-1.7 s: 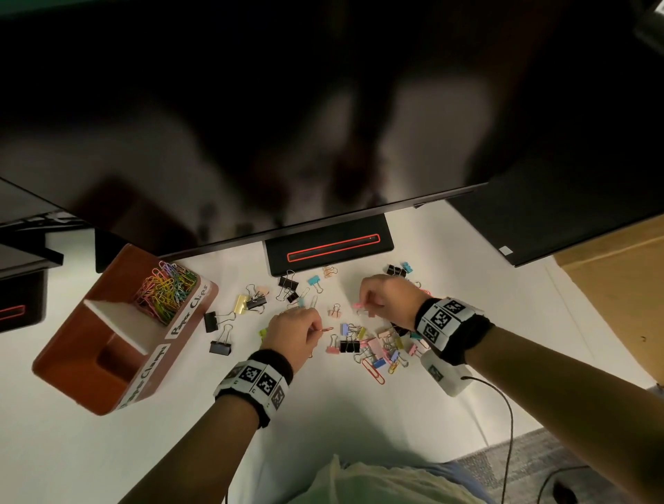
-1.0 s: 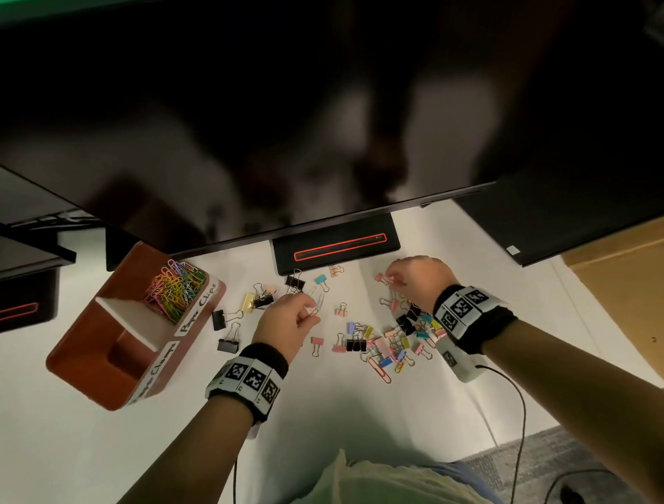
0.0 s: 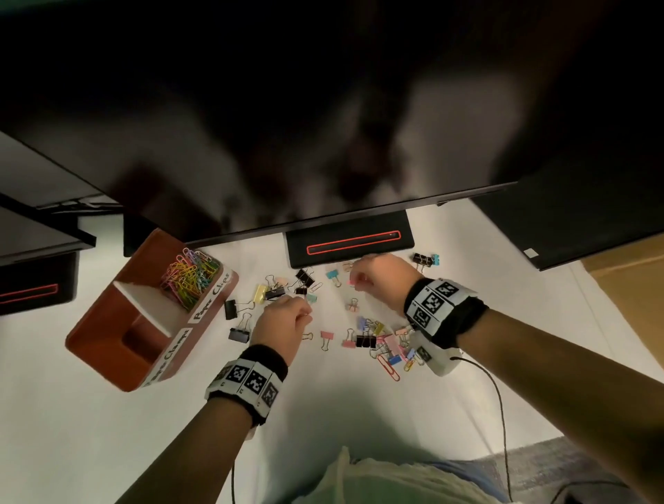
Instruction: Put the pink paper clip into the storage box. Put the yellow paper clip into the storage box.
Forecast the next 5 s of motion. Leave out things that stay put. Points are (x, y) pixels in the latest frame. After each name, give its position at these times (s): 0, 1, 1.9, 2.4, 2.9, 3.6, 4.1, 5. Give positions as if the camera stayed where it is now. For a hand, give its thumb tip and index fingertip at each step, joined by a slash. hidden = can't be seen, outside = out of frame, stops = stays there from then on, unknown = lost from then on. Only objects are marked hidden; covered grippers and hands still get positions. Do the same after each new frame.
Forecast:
small pink paper clip: (354, 280) (306, 273) hidden hidden hidden hidden hidden hidden
bunch of yellow and pink paper clips: hidden hidden hidden (437, 295) (447, 287) (450, 289) (455, 290) (463, 319)
black binder clip: (417, 324) (417, 324) (417, 324) (421, 326) (394, 285) (380, 295) stops
left hand: (308, 313)/(309, 309) (206, 304)/(205, 300) (324, 341)/(337, 307) (435, 336)/(433, 307) (408, 292)/(407, 272) (429, 307)/(429, 296) (425, 306)/(425, 304) (420, 286)/(418, 284)
right hand: (356, 281)/(350, 279) (304, 273)/(309, 277) (425, 300)/(411, 289) (457, 302)/(444, 290) (454, 288)/(450, 283) (457, 293)/(452, 284) (460, 292)/(457, 288) (470, 320)/(461, 316)

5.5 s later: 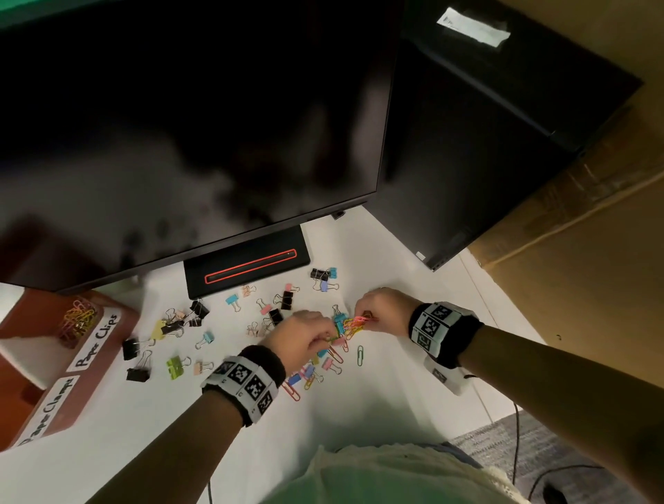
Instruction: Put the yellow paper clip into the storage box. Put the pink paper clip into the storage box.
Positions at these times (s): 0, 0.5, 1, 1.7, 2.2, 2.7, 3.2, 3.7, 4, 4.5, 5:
bunch of yellow and pink paper clips: (356, 323) (359, 319) (359, 318) (357, 317) (360, 314) (212, 298) (34, 327) hidden hidden hidden hidden
wide black binder clip: (267, 364) (267, 364) (267, 364) (267, 364) (267, 364) (267, 364) (267, 364) (267, 364) (267, 359) (266, 351) (266, 343)
left hand: (329, 339)/(334, 333) (334, 347)/(338, 339) (310, 344)/(333, 324) (322, 334)/(336, 321) (325, 331)/(337, 320) (144, 304)/(139, 305) (15, 334)/(14, 323) (186, 365)/(190, 354) (262, 393)/(272, 371) (296, 370)/(287, 352) (256, 363)/(259, 345)
right hand: (359, 326)/(358, 322) (361, 322)/(366, 320) (360, 320)/(365, 318) (360, 321)/(365, 318) (363, 318)/(370, 318) (215, 299)/(216, 291) (34, 342)/(43, 314) (259, 349)/(256, 333) (301, 384)/(295, 363) (310, 359)/(312, 348) (312, 377)/(303, 373)

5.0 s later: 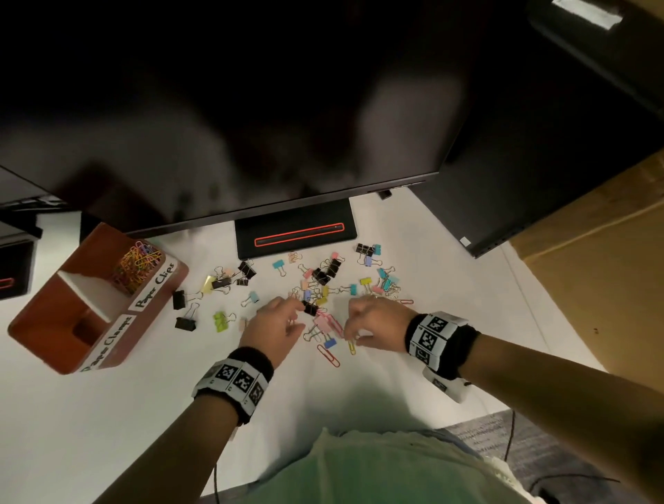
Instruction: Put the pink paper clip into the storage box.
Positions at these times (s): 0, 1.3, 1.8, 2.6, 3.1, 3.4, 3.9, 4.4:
wide black binder clip: (309, 308) (290, 304) (267, 293) stops
large pink paper clip: hidden (322, 317) (322, 317) (316, 314) (314, 317) (306, 307) (246, 315) (281, 333)
left hand: (302, 323)/(306, 307) (295, 309)/(294, 297) (312, 329)/(324, 301) (314, 310)/(313, 305) (313, 312)/(314, 310) (306, 305)/(308, 306) (246, 314)/(245, 313) (277, 339)/(277, 334)
right hand: (355, 342)/(345, 338) (359, 338)/(355, 342) (355, 331)/(350, 330) (340, 318)/(338, 320) (339, 323)/(340, 323) (338, 326)/(337, 324) (321, 363)/(325, 361) (328, 359)/(337, 357)

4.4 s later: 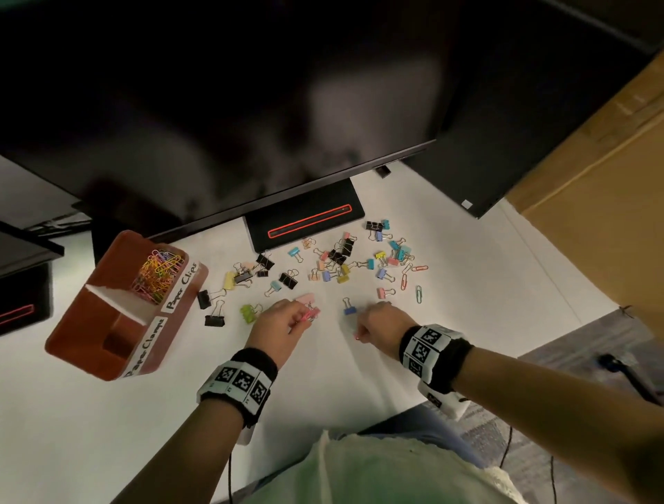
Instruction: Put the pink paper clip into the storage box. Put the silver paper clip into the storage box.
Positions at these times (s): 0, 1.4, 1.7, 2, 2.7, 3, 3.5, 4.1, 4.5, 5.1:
large pink paper clip: (309, 314) (403, 286) (346, 276) (173, 277) (129, 280) stops
large red paper clip: (358, 336) (419, 273) (390, 270) (216, 263) hidden hidden hidden hidden hidden hidden
teal binder clips: hidden hidden hidden hidden hidden (392, 244) (402, 251) (415, 245) (414, 246) (429, 228)
left hand: (308, 318)/(307, 314) (401, 277)/(400, 274) (355, 269)/(355, 272) (180, 275)/(171, 284) (190, 272)/(191, 253) (316, 269)/(321, 250) (391, 271)/(389, 248) (363, 266)/(367, 258) (382, 264)/(384, 254) (375, 257)/(379, 247)
right hand: (357, 332)/(365, 330) (422, 272)/(421, 275) (390, 267)/(386, 269) (213, 263)/(219, 264) (241, 263)/(234, 254) (386, 255)/(382, 235) (401, 265)/(389, 246) (423, 244)/(420, 244) (425, 252)/(413, 239) (430, 239)/(425, 222)

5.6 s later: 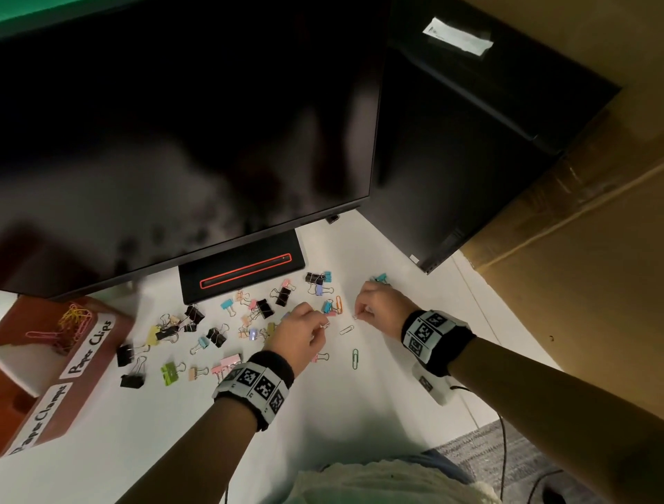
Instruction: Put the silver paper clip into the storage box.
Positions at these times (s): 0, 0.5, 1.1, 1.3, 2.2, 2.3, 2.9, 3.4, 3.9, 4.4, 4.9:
silver paper clip: (347, 329) (347, 330) (342, 334) (340, 337) (360, 355) (360, 356) (275, 337) (265, 365) (237, 373) (189, 411) (12, 352)
orange paper clip: (338, 304) (338, 304) (338, 307) (342, 311) (370, 336) (371, 335) (351, 330) (333, 325) hidden hidden hidden
left hand: (320, 328)/(326, 322) (343, 329)/(348, 320) (341, 328)/(339, 324) (336, 329)/(335, 326) (353, 346)/(354, 341) (352, 349)/(352, 345) (276, 337)/(276, 335) (260, 368)/(257, 371) (235, 377)/(230, 380) (187, 412)/(181, 414) (22, 359)/(17, 351)
right hand: (360, 314)/(359, 314) (376, 320)/(370, 322) (344, 301)/(337, 300) (347, 305)/(348, 306) (379, 332)/(374, 334) (379, 332)/(375, 333) (331, 307)/(301, 287) (338, 320)/(320, 290) (335, 318)/(319, 284) (278, 341)/(256, 330) (41, 341)/(30, 330)

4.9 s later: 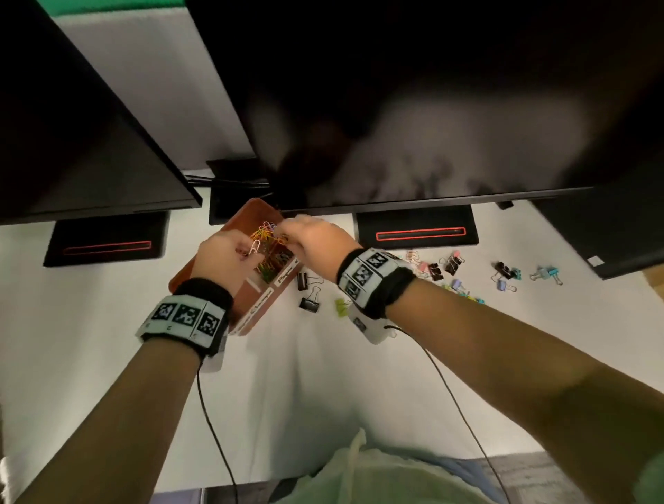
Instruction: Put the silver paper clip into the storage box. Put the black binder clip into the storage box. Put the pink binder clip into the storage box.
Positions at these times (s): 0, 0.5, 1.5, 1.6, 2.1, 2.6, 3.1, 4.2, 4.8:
large black binder clip: (309, 304) (299, 302) (276, 296) (238, 282) (222, 290) (208, 297) stops
black binder clip: (345, 270) (345, 270) (320, 271) (284, 271) (258, 275) (232, 279) stops
lime green binder clip: (341, 308) (341, 308) (341, 308) (341, 308) (341, 308) (325, 329) (329, 307) hidden (216, 295)
yellow binder clip: (333, 280) (333, 280) (333, 280) (333, 280) (333, 280) (333, 280) (339, 294) (207, 276) (221, 281)
small black binder clip: hidden hidden (348, 298) (348, 298) (348, 298) (349, 295) (353, 291) (216, 280) hidden
left hand: (260, 255)/(255, 248) (325, 321)/(321, 280) (284, 304)/(283, 283) (246, 292)/(245, 269) (254, 310)/(254, 278) (329, 337)/(328, 321) (331, 314)/(337, 272) (205, 283)/(201, 267) (341, 307)/(347, 281)
right hand: (289, 242)/(277, 232) (343, 282)/(333, 252) (319, 279)/(307, 266) (281, 280)/(269, 267) (308, 272)/(300, 249) (349, 307)/(339, 287) (364, 280)/(361, 278) (217, 287)/(210, 274) (395, 310)/(391, 277)

